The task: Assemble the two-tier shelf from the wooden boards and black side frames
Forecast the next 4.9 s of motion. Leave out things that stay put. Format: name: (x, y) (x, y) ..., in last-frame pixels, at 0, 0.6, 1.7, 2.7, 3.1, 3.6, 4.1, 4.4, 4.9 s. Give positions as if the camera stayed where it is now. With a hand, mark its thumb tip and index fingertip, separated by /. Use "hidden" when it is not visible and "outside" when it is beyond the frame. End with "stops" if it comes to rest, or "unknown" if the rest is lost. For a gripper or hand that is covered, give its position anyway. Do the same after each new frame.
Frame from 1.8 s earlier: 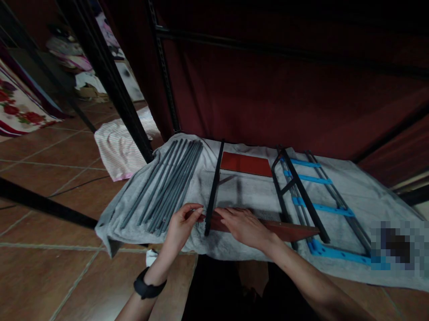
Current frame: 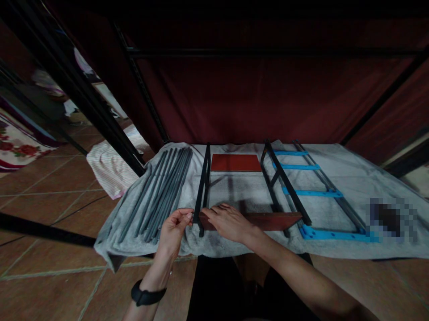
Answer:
right hand: (213, 220)/(203, 214) (228, 220)/(218, 211) (236, 221)/(227, 213) stops

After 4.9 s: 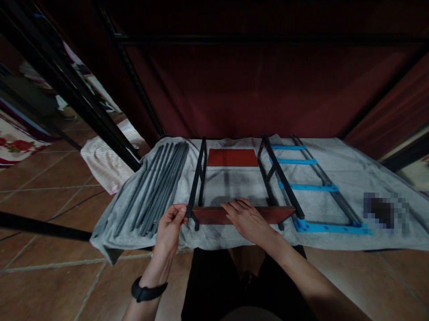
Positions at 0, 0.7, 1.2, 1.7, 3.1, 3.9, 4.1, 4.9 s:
two-tier shelf with wooden boards and black side frames: (237, 185) (237, 185) (237, 185) (237, 185) (237, 185) (237, 187) (238, 186) (250, 186)
left hand: (187, 207)/(186, 208) (187, 207)/(186, 211) (187, 207)/(186, 211) (187, 207)/(186, 211) (176, 212)/(179, 211) (174, 219)/(173, 221) (173, 219)/(172, 220) (235, 243)/(231, 235)
right hand: (229, 215)/(220, 207) (229, 216)/(221, 207) (230, 216)/(221, 207) (229, 216)/(221, 207) (234, 215)/(223, 205) (261, 228)/(249, 214) (266, 230)/(253, 215) (276, 251)/(267, 236)

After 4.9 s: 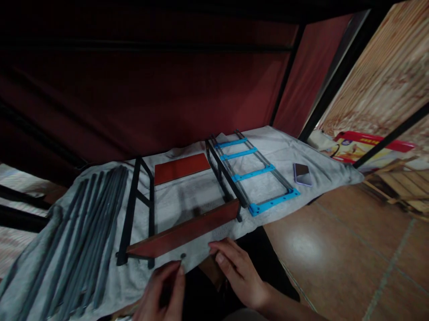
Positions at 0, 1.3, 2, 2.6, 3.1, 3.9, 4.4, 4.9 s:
two-tier shelf with wooden boards and black side frames: (184, 202) (201, 195) (203, 192) (196, 195) (190, 199) stops
small black screw: (183, 258) (253, 195) (245, 195) (243, 194) (242, 196) (244, 194) (243, 197) (244, 198)
left hand: (179, 273)/(175, 265) (241, 207)/(237, 193) (237, 207)/(233, 194) (231, 205)/(235, 198) (230, 206)/(236, 198) (232, 203)/(236, 198) (232, 203)/(236, 198) (228, 211)/(235, 199)
right hand: (221, 259)/(210, 247) (257, 194)/(253, 194) (248, 194)/(245, 196) (245, 194)/(243, 197) (243, 194)/(245, 202) (248, 194)/(242, 194) (244, 195)/(243, 203) (245, 196)/(245, 202)

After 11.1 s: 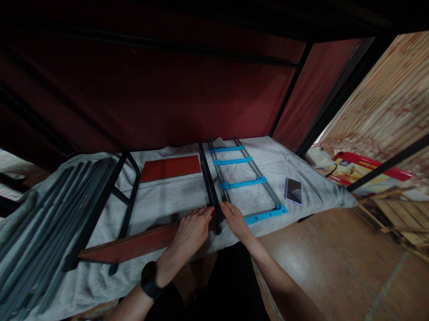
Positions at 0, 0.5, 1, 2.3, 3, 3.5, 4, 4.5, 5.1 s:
left hand: (208, 217)/(215, 212) (208, 217)/(215, 212) (207, 217)/(215, 211) (204, 223)/(215, 216) (205, 227)/(213, 219) (207, 229)/(212, 220) (205, 228)/(214, 219) (206, 219)/(214, 213) (207, 218)/(214, 212)
right hand: (222, 204)/(222, 215) (221, 205)/(222, 214) (224, 205)/(223, 212) (219, 207)/(223, 217) (224, 215)/(223, 218) (223, 212)/(224, 215) (219, 208)/(225, 219) (223, 211)/(222, 211) (218, 209)/(222, 211)

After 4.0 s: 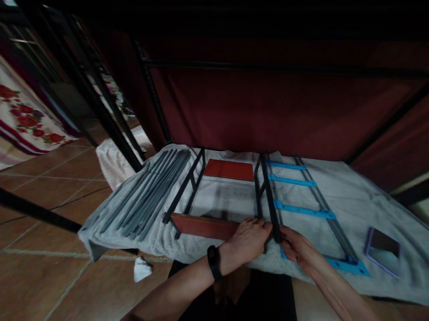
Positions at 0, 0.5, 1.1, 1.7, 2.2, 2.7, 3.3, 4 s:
left hand: (261, 239)/(270, 234) (263, 229)/(270, 227) (264, 230)/(271, 226) unknown
right hand: (279, 225)/(282, 239) (282, 229)/(280, 229) (279, 226)/(280, 229) (281, 219)/(281, 233) (281, 212)/(269, 213) (280, 211)/(264, 210) (275, 211)/(263, 212) (281, 233)/(279, 233)

